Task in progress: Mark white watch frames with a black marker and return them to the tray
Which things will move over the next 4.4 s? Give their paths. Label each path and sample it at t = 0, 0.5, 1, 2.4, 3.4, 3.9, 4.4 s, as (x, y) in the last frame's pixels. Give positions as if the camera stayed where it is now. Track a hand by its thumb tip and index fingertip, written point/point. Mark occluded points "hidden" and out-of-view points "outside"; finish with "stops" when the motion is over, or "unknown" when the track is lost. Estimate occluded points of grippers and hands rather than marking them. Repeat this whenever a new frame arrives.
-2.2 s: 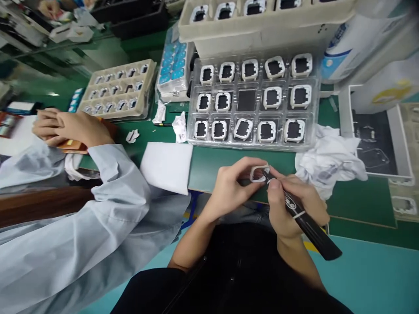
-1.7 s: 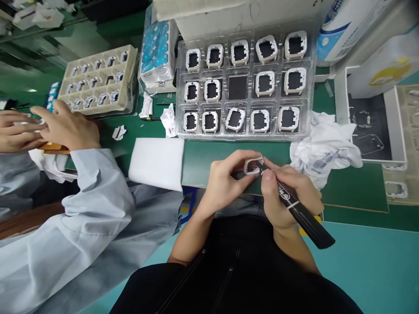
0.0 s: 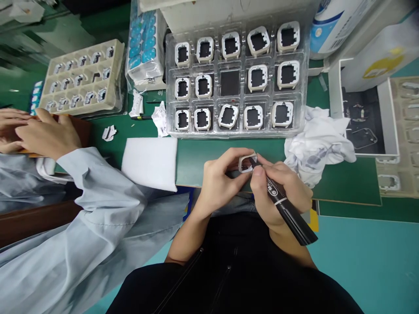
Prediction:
black marker: (283, 203) (271, 208) (281, 202) (284, 201) (290, 202) (288, 201) (292, 198)
left hand: (256, 170)/(255, 155) (254, 168)/(254, 156) (253, 169)/(254, 155) (255, 170)/(254, 155) (262, 182)/(253, 155) (256, 171)/(255, 155) (256, 171)/(254, 156)

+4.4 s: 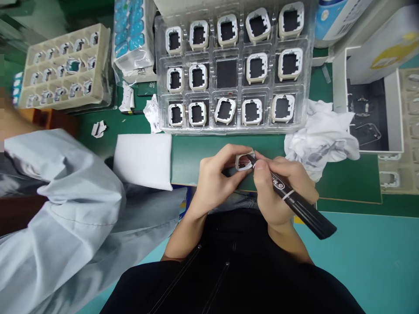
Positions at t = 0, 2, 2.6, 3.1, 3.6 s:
black marker: (293, 198) (289, 212) (290, 205) (302, 201) (304, 213)
white watch frame: (245, 160) (239, 161) (244, 160) (226, 115) (224, 61)
left hand: (255, 169)/(252, 153) (258, 188)/(243, 151) (263, 179)/(249, 149) (249, 127)/(232, 97) (227, 73)/(221, 35)
right hand: (256, 161)/(260, 169) (253, 178)/(255, 184) (252, 172)/(258, 172) (282, 173)/(273, 180) (277, 174)/(270, 183)

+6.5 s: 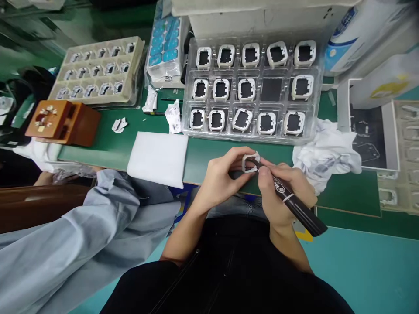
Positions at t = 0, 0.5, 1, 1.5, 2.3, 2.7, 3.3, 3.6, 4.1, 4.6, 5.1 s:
black marker: (289, 198) (288, 199) (288, 198) (281, 201) (290, 196) (290, 197) (297, 199) (294, 198) (293, 197) (294, 196) (296, 200)
left hand: (255, 173)/(256, 157) (255, 171)/(257, 157) (253, 172)/(257, 157) (252, 170)/(255, 159) (253, 173)/(256, 158) (254, 173)/(255, 158) (259, 177)/(257, 158) (260, 179)/(257, 157) (256, 176)/(257, 159) (255, 177)/(255, 159) (256, 186)/(257, 157)

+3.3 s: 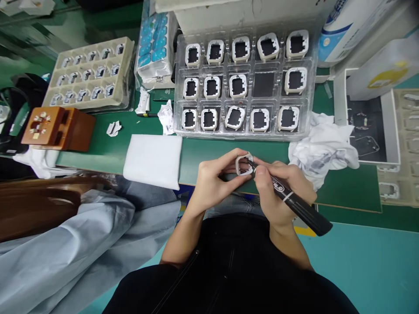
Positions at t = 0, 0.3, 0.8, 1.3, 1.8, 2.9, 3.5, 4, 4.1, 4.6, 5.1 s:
black marker: (291, 198) (288, 196) (287, 195) (288, 195) (289, 199) (290, 205) (287, 205) (300, 211) (300, 215) (294, 205) (291, 201)
white watch frame: (244, 164) (244, 163) (245, 164) (244, 165) (242, 164) (241, 164) (241, 163) (238, 153) (238, 143) (264, 84) (264, 84)
left hand: (253, 176)/(251, 156) (255, 178)/(251, 155) (251, 175)/(251, 157) (250, 176)/(250, 157) (251, 185)/(250, 156) (251, 188)/(247, 155) (249, 179)/(250, 149) (250, 169)/(241, 140) (250, 157)/(240, 129) (266, 84)/(277, 46) (291, 76)/(290, 88)
right hand: (256, 166)/(262, 173) (255, 166)/(259, 173) (254, 165)/(258, 172) (253, 166)/(256, 173) (252, 169)/(257, 174) (248, 175)/(250, 180) (249, 176)/(257, 173) (266, 179)/(278, 177) (266, 180)/(277, 181) (267, 172)/(271, 180) (266, 171)/(269, 178)

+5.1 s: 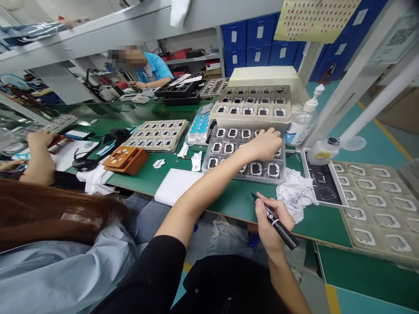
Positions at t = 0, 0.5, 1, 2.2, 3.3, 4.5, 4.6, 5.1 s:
black marker: (275, 222) (276, 224) (273, 224) (269, 220) (263, 223) (268, 217) stops
white watch frame: (278, 152) (232, 173) (242, 195) (242, 198) stops
left hand: (270, 149)/(271, 154) (235, 178)/(229, 177) (242, 204)/(245, 187) (246, 206)/(246, 193) stops
right hand: (258, 199)/(260, 204) (257, 202)/(260, 204) (252, 202)/(255, 203) (249, 200)/(250, 201) (247, 200)/(247, 201) (249, 197)/(250, 202) stops

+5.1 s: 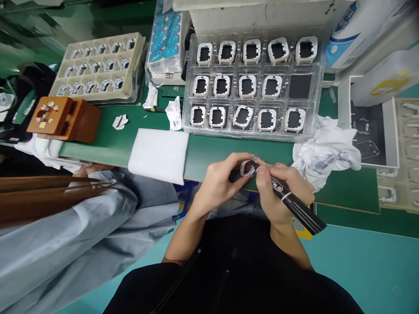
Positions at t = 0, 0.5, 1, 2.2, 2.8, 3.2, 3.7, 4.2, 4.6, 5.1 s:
black marker: (289, 197) (292, 198) (290, 196) (290, 200) (292, 205) (296, 209) (297, 212) (308, 214) (318, 216) (306, 213)
white watch frame: (248, 167) (248, 166) (248, 166) (249, 168) (246, 166) (247, 166) (246, 165) (244, 164) (296, 92) (302, 87)
left hand: (252, 174)/(254, 159) (257, 179)/(253, 158) (253, 177)/(253, 159) (253, 175)/(254, 160) (256, 185)/(255, 155) (257, 186)/(255, 155) (254, 181)/(254, 158) (253, 181)/(251, 152) (303, 112)/(306, 79) (262, 67)/(268, 53)
right hand: (260, 167)/(264, 175) (258, 168)/(262, 175) (258, 167)/(262, 174) (258, 167)/(262, 175) (257, 174)/(260, 177) (258, 178)/(259, 185) (259, 181)/(262, 186) unknown

